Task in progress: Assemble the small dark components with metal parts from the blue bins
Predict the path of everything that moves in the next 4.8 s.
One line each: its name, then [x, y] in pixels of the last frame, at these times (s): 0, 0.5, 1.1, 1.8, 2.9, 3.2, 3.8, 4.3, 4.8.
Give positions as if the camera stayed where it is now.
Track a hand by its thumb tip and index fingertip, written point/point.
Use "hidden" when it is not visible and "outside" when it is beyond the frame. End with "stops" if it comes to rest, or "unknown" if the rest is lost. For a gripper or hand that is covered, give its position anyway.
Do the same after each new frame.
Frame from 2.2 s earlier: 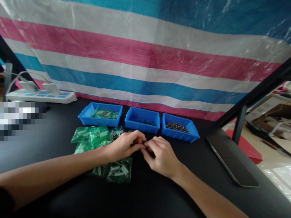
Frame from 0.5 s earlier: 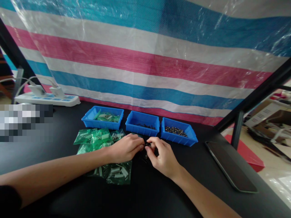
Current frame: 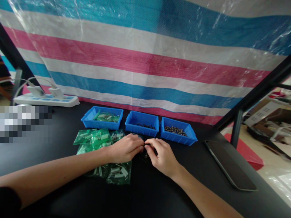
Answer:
right hand: [147, 146]/[144, 145] [147, 146]/[145, 145] [148, 146]/[146, 148] [146, 147]/[149, 154] [146, 146]/[148, 152] [147, 146]/[148, 153] [148, 147]/[146, 148] stops

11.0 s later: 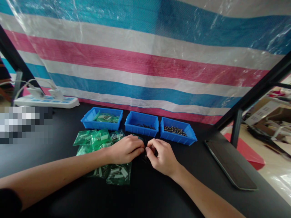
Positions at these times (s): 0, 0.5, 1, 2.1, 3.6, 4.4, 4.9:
small metal part: hidden hidden hidden hidden [161, 130] [158, 132] [153, 137]
right hand: [148, 148]/[149, 150] [148, 149]/[147, 149] [148, 146]/[148, 149] [160, 135]/[160, 136] [164, 131]/[161, 131] [161, 133]/[158, 132] [155, 138]/[153, 138]

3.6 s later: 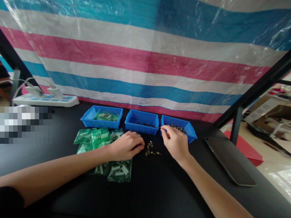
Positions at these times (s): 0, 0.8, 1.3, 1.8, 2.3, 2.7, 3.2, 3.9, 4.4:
small metal part: [161, 128] [158, 130] [153, 135] [152, 136] [149, 139] [144, 146] [147, 143] stops
left hand: [143, 146]/[143, 148] [144, 146]/[143, 148] [141, 151]/[143, 151] [139, 153]/[144, 152] [141, 149]/[144, 148] [141, 145]/[142, 143] [141, 147]/[143, 141] [141, 143]/[143, 143] [141, 144]/[143, 145]
right hand: [164, 128]/[161, 129] [161, 131]/[159, 130] [155, 136]/[153, 136] [154, 137]/[152, 138] [151, 140]/[149, 141] [145, 149]/[144, 147] [149, 142]/[147, 146] [151, 141]/[148, 143] [151, 142]/[147, 143]

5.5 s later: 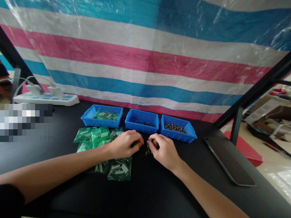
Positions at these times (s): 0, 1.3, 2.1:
small metal part: [148, 140] [151, 136] [152, 135]
left hand: [140, 143]/[143, 146] [143, 145]/[149, 135] [142, 151]/[151, 134]
right hand: [149, 141]/[148, 141] [153, 137]/[151, 140] [155, 136]/[153, 138]

